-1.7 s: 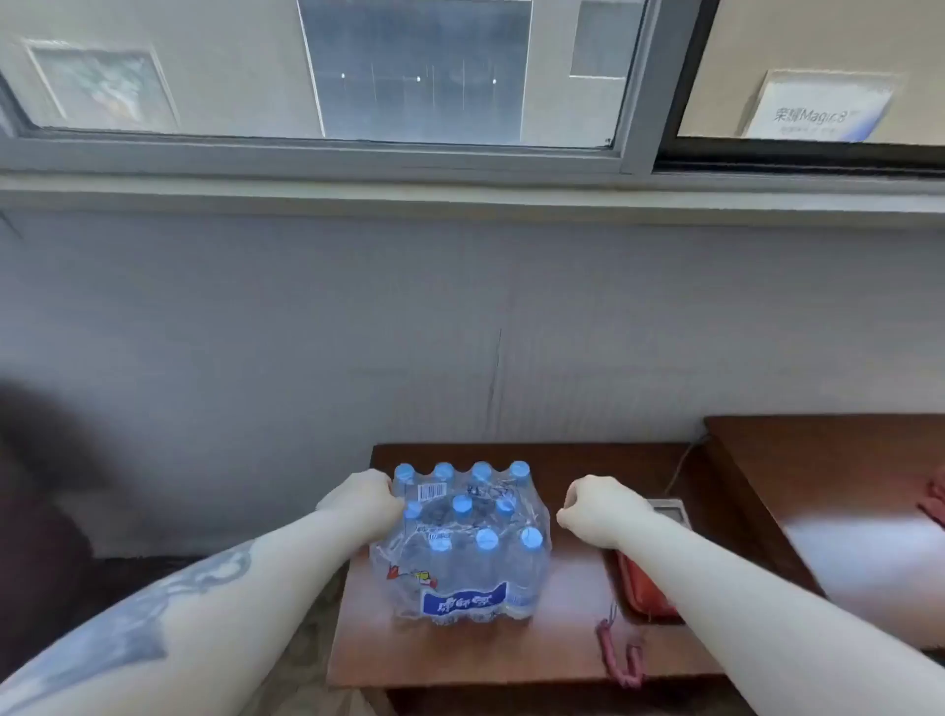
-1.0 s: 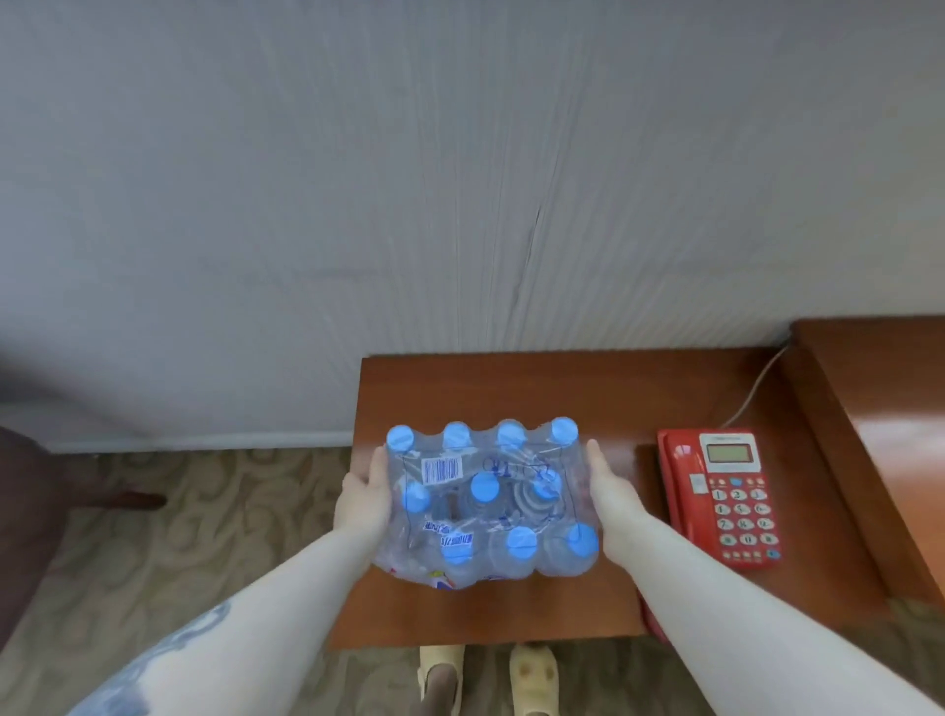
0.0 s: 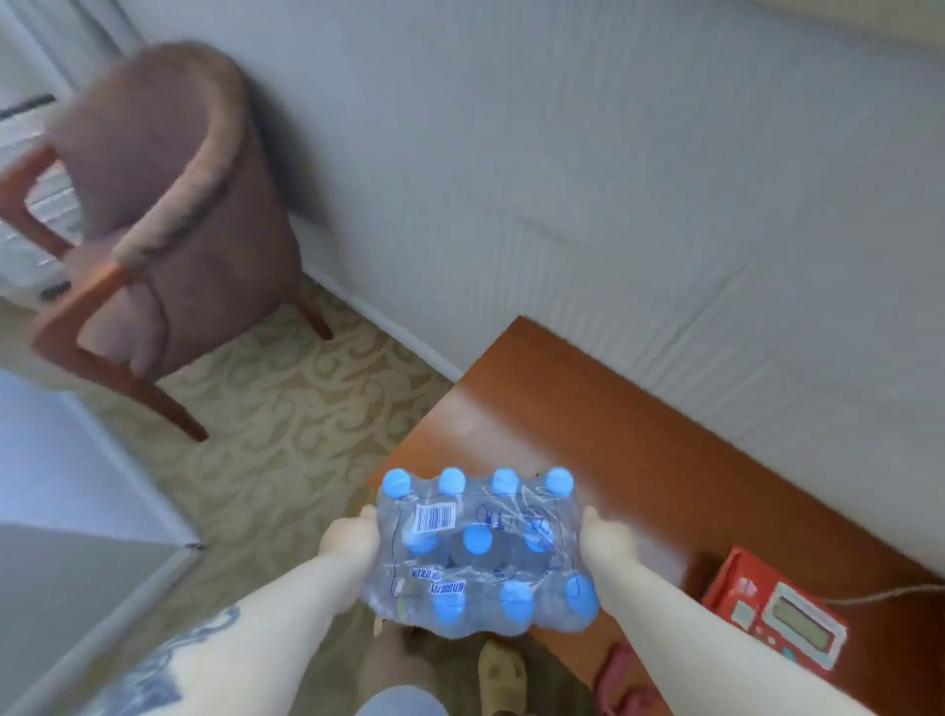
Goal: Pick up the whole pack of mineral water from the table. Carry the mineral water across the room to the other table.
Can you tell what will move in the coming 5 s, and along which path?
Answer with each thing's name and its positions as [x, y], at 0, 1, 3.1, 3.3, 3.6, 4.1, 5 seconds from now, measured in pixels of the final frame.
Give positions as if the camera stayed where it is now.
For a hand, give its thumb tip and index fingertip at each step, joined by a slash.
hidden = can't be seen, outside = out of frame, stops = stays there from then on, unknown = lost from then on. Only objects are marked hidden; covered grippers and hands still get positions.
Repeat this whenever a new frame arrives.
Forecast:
shrink-wrapped pack of water bottles: [478, 554] outside hidden hidden hidden hidden hidden
right hand: [588, 512]/[581, 538] outside unknown

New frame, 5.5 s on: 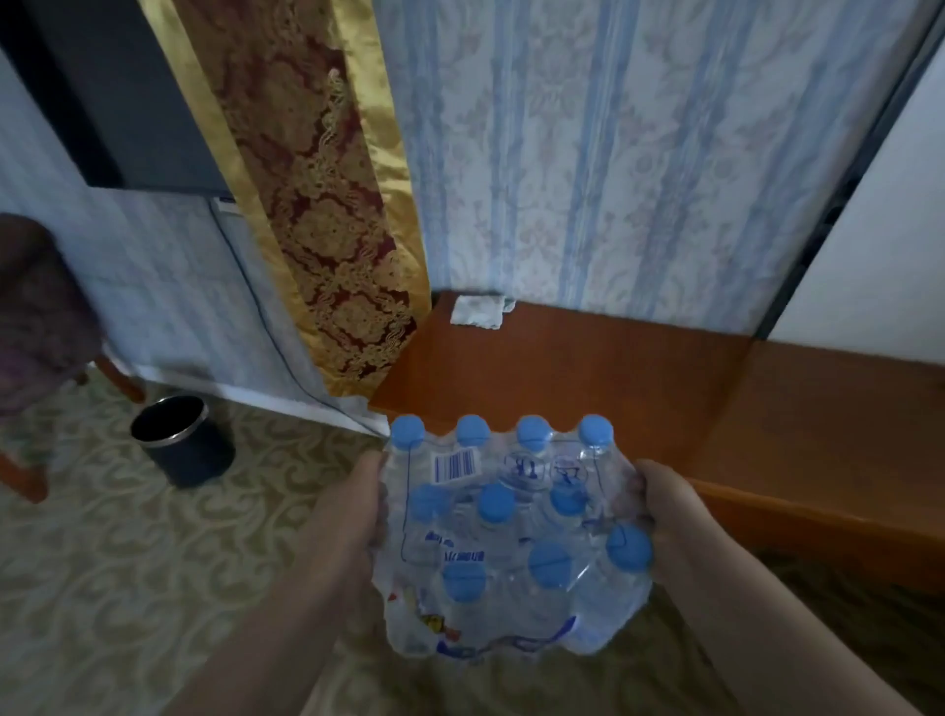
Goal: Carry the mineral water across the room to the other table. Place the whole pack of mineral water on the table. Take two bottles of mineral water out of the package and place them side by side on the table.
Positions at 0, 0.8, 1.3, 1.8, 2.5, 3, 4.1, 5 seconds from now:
shrink-wrapped pack of water bottles: [509, 539] [542, 303] [516, 295] [515, 299] stops
water bottle with blue cap: hidden hidden hidden hidden hidden [541, 294] [533, 241] [616, 218]
left hand: [381, 452]/[371, 496] [469, 266]/[478, 276] [463, 257]/[469, 272] [460, 263]/[463, 285] [523, 275]/[526, 268] [522, 278]/[521, 267] [519, 274]/[509, 266] [526, 281]/[511, 267]
right hand: [619, 471]/[616, 481] [621, 288]/[624, 285] [584, 286]/[580, 282] [584, 285]/[576, 297] [549, 269]/[544, 265] [537, 283]/[545, 276] [516, 216]/[535, 210] [622, 168]/[641, 181]

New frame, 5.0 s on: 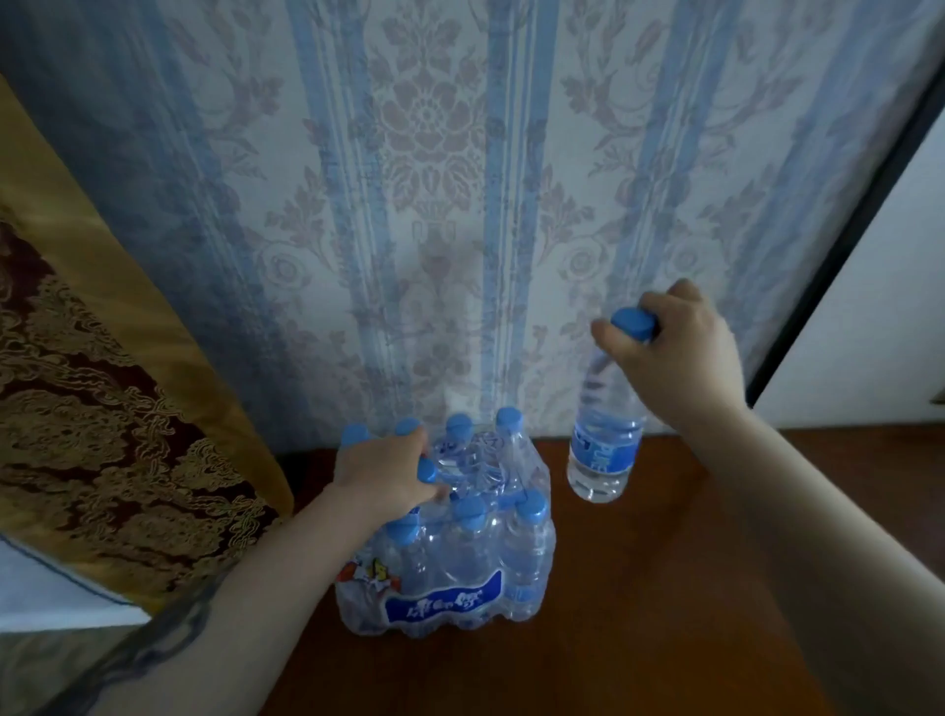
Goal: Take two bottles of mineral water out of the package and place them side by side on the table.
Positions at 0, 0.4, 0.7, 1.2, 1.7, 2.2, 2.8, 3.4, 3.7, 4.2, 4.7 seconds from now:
water bottle with blue cap: [610, 413] [612, 526] [615, 524] [654, 483] [762, 490] [773, 436] [753, 407] [747, 396] [741, 396] stops
water bottle with blue cap: [431, 502] [434, 497] [442, 432] [599, 374] [685, 473] [700, 429] [716, 399] [706, 393] stops
left hand: [451, 484]/[419, 461] [447, 456]/[413, 464] [458, 354]/[420, 361] [630, 252]/[576, 268] [704, 405]/[673, 407] [720, 380]/[692, 378] [729, 362]/[708, 359] [718, 371]/[708, 339] [717, 375]/[702, 352] [717, 375]/[688, 350] [723, 372]/[687, 356]
right hand: [598, 320]/[640, 345] [607, 469]/[638, 489] [610, 460]/[643, 482] [659, 411]/[692, 434] [740, 436]/[769, 436] [756, 391]/[784, 392] [739, 366]/[754, 364] [735, 366]/[749, 350] [731, 377]/[746, 360] stops

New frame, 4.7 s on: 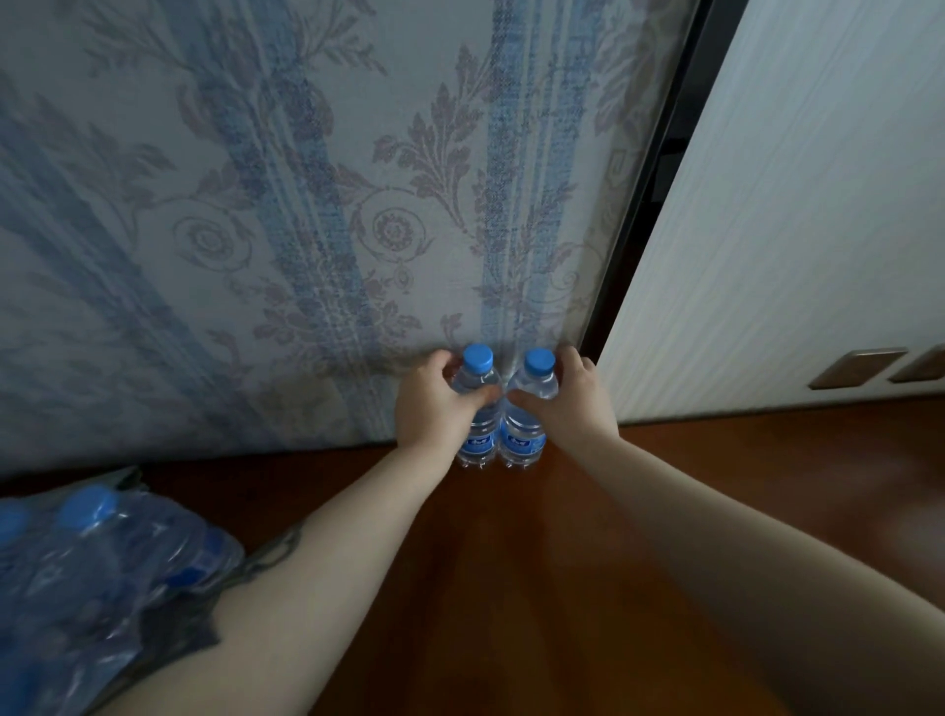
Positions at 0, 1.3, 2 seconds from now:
left hand: [500, 385]/[465, 359] [491, 402]/[464, 363] [491, 388]/[472, 353]

